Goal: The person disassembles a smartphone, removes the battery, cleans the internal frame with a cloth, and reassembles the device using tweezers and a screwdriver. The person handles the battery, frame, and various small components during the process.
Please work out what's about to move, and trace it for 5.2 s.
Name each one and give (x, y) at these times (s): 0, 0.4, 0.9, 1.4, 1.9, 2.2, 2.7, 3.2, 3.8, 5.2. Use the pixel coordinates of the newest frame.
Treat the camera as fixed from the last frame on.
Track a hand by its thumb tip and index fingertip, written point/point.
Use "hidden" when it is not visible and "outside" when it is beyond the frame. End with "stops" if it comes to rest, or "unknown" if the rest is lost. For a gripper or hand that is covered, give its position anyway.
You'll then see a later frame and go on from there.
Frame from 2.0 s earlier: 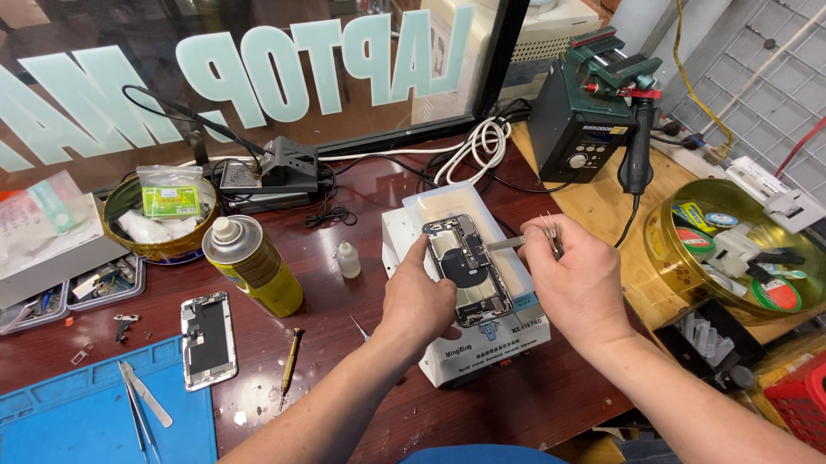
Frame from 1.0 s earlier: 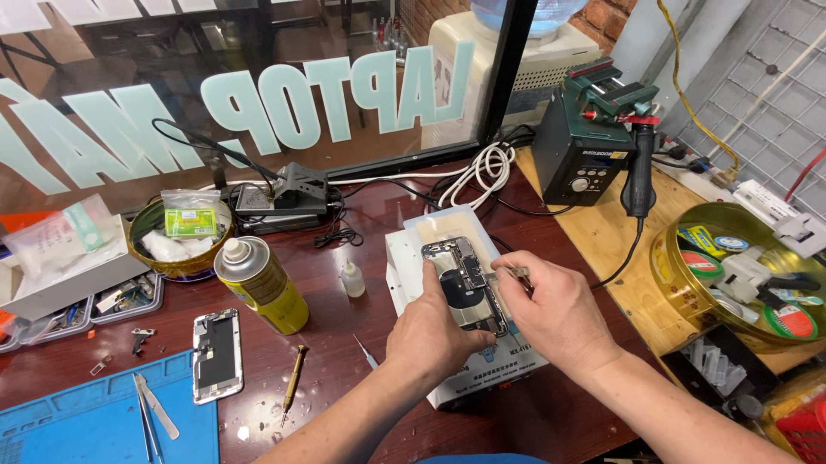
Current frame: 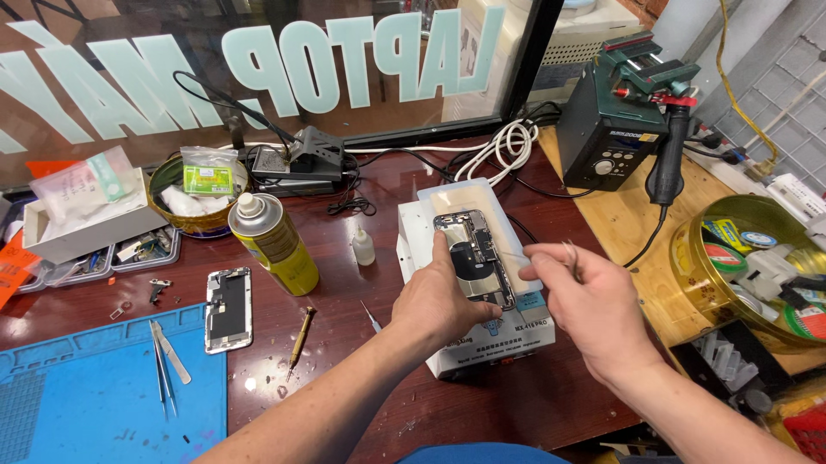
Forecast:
flat metal pry tool: (521, 259) (531, 258) (514, 279) (510, 286) (508, 287) (509, 288) (531, 275) (522, 267) (539, 238) (512, 258)
curved metal tweezers: (573, 262) (598, 265) (576, 292) (554, 305) (548, 313) (548, 316) (575, 286) (558, 279) (583, 258) (517, 256)
right hand: (544, 259)/(531, 253) (557, 269)/(546, 259) (543, 291)/(529, 279) (529, 296)/(520, 302) (528, 294)/(526, 308) (530, 296)/(530, 305) (548, 283)/(540, 284) (539, 270)/(534, 272) (567, 258)/(560, 263) (515, 267)/(510, 251)

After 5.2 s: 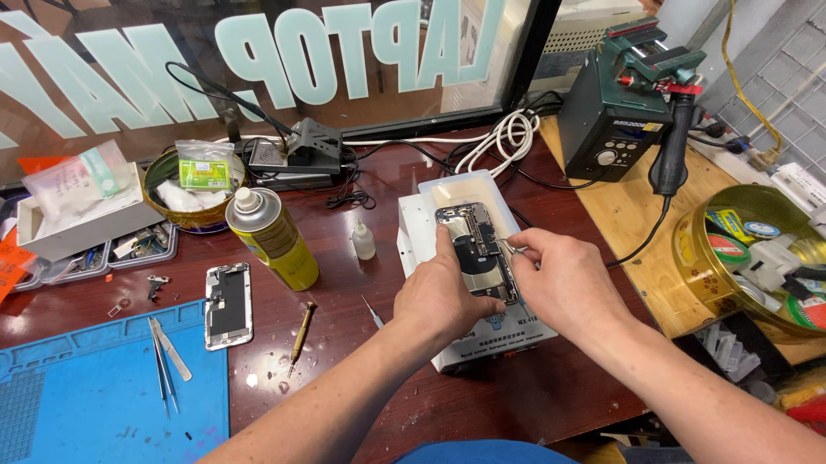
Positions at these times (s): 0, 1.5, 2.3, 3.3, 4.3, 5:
flat metal pry tool: (514, 250) (532, 272) (566, 314) stops
left hand: (500, 314)/(428, 224) (500, 314)/(427, 224) (500, 320)/(470, 225) (498, 316)/(470, 246) (501, 318)/(457, 256) (510, 294)/(470, 269)
right hand: (517, 259)/(512, 243) (527, 255)/(510, 251) (526, 261)/(520, 258) (531, 260)/(517, 256) (524, 261)/(512, 257) (519, 266)/(508, 261)

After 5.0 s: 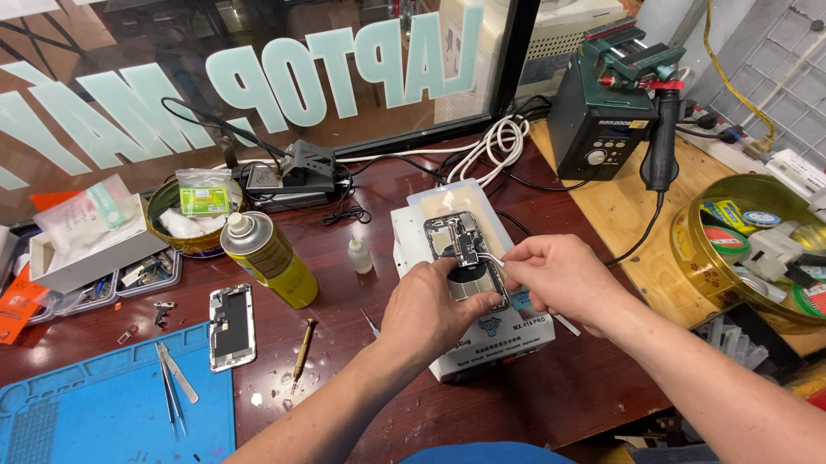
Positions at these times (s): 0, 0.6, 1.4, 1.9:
curved metal tweezers: (497, 263) (492, 267) (474, 259) (520, 265)
phone logic board: (466, 244) (462, 251) (431, 240) (413, 228)
left hand: (499, 303)/(461, 280) (499, 304)/(453, 259) (447, 238)/(451, 241) (400, 230)/(424, 218)
right hand: (510, 274)/(499, 270) (502, 276)/(498, 268) (490, 271)/(484, 256) (512, 265)/(511, 243)

